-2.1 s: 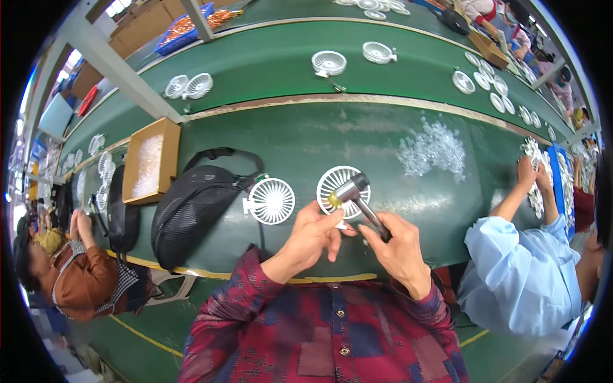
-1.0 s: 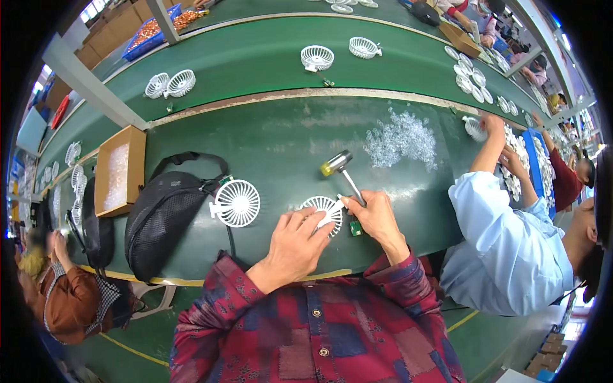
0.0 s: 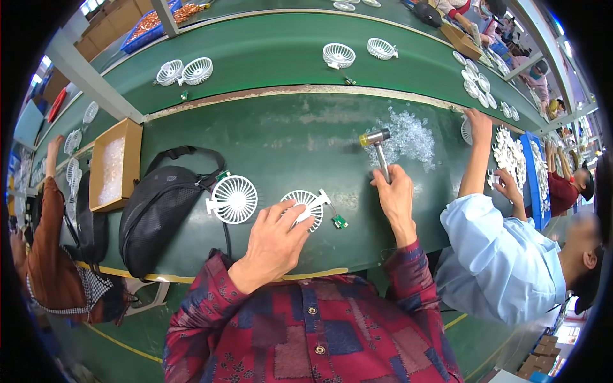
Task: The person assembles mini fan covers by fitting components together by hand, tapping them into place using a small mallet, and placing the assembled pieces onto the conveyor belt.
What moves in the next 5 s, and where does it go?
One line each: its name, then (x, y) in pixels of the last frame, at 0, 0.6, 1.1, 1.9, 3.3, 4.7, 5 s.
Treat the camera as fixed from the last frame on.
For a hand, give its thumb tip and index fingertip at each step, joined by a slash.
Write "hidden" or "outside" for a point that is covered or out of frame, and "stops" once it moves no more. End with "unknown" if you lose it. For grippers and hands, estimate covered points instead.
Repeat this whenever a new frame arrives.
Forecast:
small mallet with yellow and black head: (377, 146) (370, 143) (356, 151) (354, 167) (352, 167) (402, 212) (377, 161)
white mini fan cover with circuit board: (301, 211) (298, 211) (299, 213) (318, 229) (310, 223) (230, 46) (230, 46)
white mini fan cover with circuit board: (170, 72) (170, 72) (170, 72) (170, 72) (170, 72) (260, 52) (292, 91)
left hand: (303, 236)/(311, 220) (308, 230)/(301, 198) (309, 229)/(299, 189) (319, 251)/(317, 206) (318, 243)/(313, 197) (259, 73)/(261, 70) (273, 102)/(268, 89)
right hand: (376, 171)/(381, 174) (374, 168)/(378, 168) (367, 175)/(373, 174) (346, 198)/(339, 209) (337, 215)/(331, 205) (365, 209)/(359, 207) (353, 188)/(346, 185)

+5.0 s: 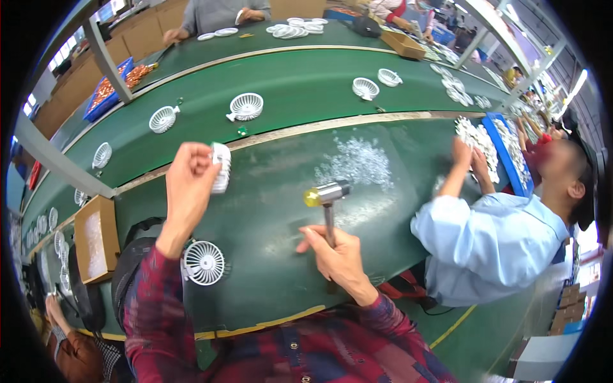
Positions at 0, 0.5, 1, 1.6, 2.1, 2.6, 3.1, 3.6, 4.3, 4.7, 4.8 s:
small mallet with yellow and black head: (328, 201) (318, 221) (332, 209) (278, 215) (278, 249) (264, 283) (253, 285) (257, 320) (292, 246) (268, 253) (271, 252)
white mini fan cover with circuit board: (219, 168) (320, 314) (311, 315) (278, 323) (238, 268) (255, 253) (244, 246) (261, 248) (261, 240) (264, 240) (270, 242)
left hand: (219, 166)/(213, 155) (281, 292)/(278, 270) (256, 296)/(257, 272) (268, 297)/(282, 286) (251, 277)/(253, 268) (261, 278)/(259, 259) (270, 276)/(252, 250) (268, 281)/(235, 248) (257, 270)/(240, 244) stops
right hand: (309, 233)/(303, 231) (309, 262)/(301, 261) (325, 249)/(318, 261) (297, 246)/(295, 261) (282, 290)/(282, 290) (291, 300)/(282, 280) (291, 296)/(278, 273) (283, 291)/(273, 269) (285, 283)/(285, 264) (288, 284)/(285, 268) (290, 281)/(288, 268)

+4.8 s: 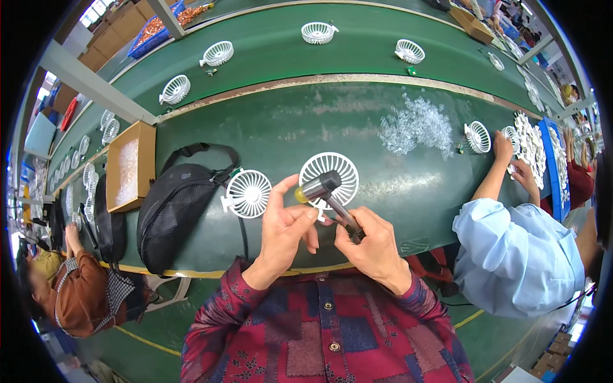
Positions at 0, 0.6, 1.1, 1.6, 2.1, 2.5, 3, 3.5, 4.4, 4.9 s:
small mallet with yellow and black head: (325, 192) (300, 210) (353, 142) (394, 173) (398, 129) (388, 128) (381, 128) (393, 133) (387, 130) (378, 133)
white mini fan cover with circuit board: (329, 180) (334, 186) (329, 203) (326, 202) (325, 207) stops
white mini fan cover with circuit board: (175, 89) (175, 89) (175, 89) (175, 89) (175, 89) (175, 89) (228, 53) (204, 146) (200, 149) (200, 149)
left hand: (311, 209)/(296, 178) (320, 206)/(313, 190) (330, 229)/(332, 204) (328, 228)/(333, 206) (321, 235)/(330, 212) (247, 112)/(244, 95) (221, 75)/(215, 73) (206, 167)/(199, 157) (326, 235)/(302, 194) (340, 226)/(318, 186)
right hand: (339, 227)/(339, 213) (336, 225)/(333, 210) (349, 181)/(355, 186) (390, 205)/(392, 188) (397, 157)/(400, 158) (398, 153)/(402, 153) (392, 158)/(398, 155) (401, 162)/(404, 154) (392, 163)/(396, 164) (390, 164)/(392, 161)

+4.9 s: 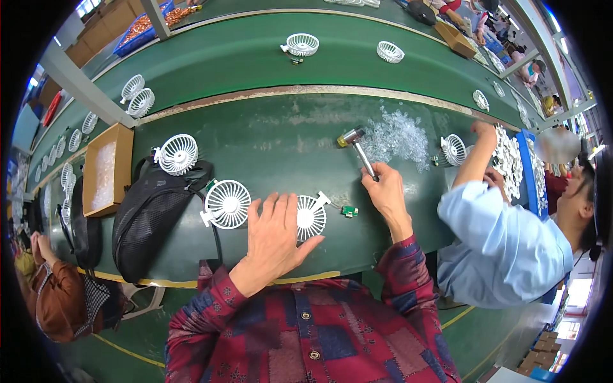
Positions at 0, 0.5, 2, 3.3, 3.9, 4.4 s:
small mallet with yellow and black head: (355, 145) (359, 135) (349, 166) (379, 163) (375, 149) (353, 135)
white mini fan cover with circuit board: (304, 217) (296, 216) (308, 228) (358, 46) stops
white mini fan cover with circuit board: (132, 87) (132, 87) (132, 87) (218, 100) (320, 202) (312, 183)
left hand: (316, 237)/(294, 197) (307, 237)/(288, 194) (312, 247)/(306, 196) (263, 149)/(250, 117) (291, 218)/(290, 197) (313, 207)/(320, 205)
right hand: (366, 175)/(369, 173) (365, 166)/(369, 167) (334, 214)/(326, 209) (351, 189)/(342, 187) (364, 183)/(348, 184) (346, 167)/(337, 177)

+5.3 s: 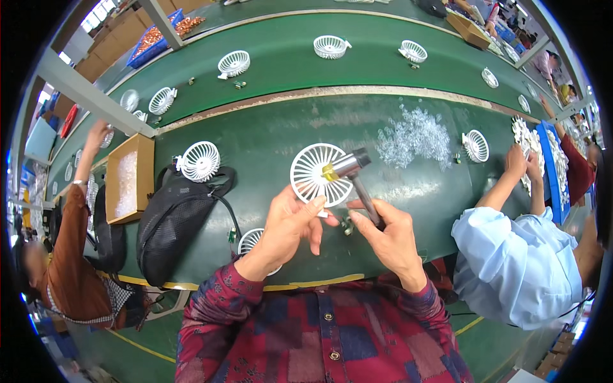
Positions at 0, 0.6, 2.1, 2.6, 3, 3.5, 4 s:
small mallet with yellow and black head: (351, 172) (322, 195) (365, 187) (372, 149) (388, 155) (375, 169) (370, 182)
white mini fan cover with circuit board: (322, 175) (329, 197) (309, 213) (304, 223) (324, 230) (324, 241) (315, 238)
left hand: (322, 197)/(325, 189) (324, 196)/(327, 214) (319, 241)/(328, 221) (329, 241)/(316, 205) (333, 251)/(324, 206) (337, 257)/(328, 211) (331, 250)/(321, 206)
right hand: (355, 217)/(355, 205) (345, 214)/(346, 202) (382, 215)/(383, 204) (379, 176)/(385, 177) (376, 198)/(370, 198) (362, 210)/(351, 216) (354, 223)/(351, 217)

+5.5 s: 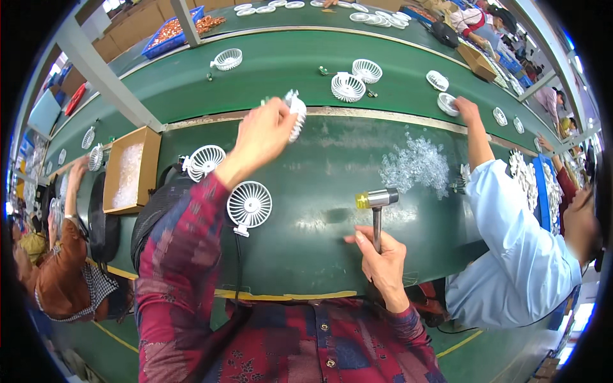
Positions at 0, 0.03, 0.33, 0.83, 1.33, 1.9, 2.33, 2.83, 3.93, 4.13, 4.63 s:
small mallet with yellow and black head: (377, 207) (377, 206) (350, 205) (361, 179) (381, 193) (347, 217) (322, 239) (321, 271) (333, 218) (324, 223) (335, 213)
white mini fan cover with circuit board: (294, 117) (299, 129) (340, 249) (353, 251) (335, 221) (339, 217) (345, 214) (341, 219) (332, 209) (329, 211) (334, 221)
left hand: (287, 116)/(278, 119) (295, 126)/(286, 130) (337, 213)/(346, 211) (312, 221)/(318, 224) (319, 226)/(329, 227) (324, 231)/(320, 225) (332, 247)/(326, 217) (325, 248)/(304, 208) (315, 237)/(301, 206) (313, 234)/(295, 201) (315, 240)/(302, 209)
right hand: (357, 236)/(355, 229) (357, 235)/(356, 227) (347, 238)/(356, 214) (369, 209)/(359, 223) (361, 222)/(353, 226) (339, 259)/(334, 257) (339, 266)/(339, 247) (340, 261)/(343, 244) (328, 258)/(340, 229) (334, 260)/(338, 245) (346, 253)/(349, 244)

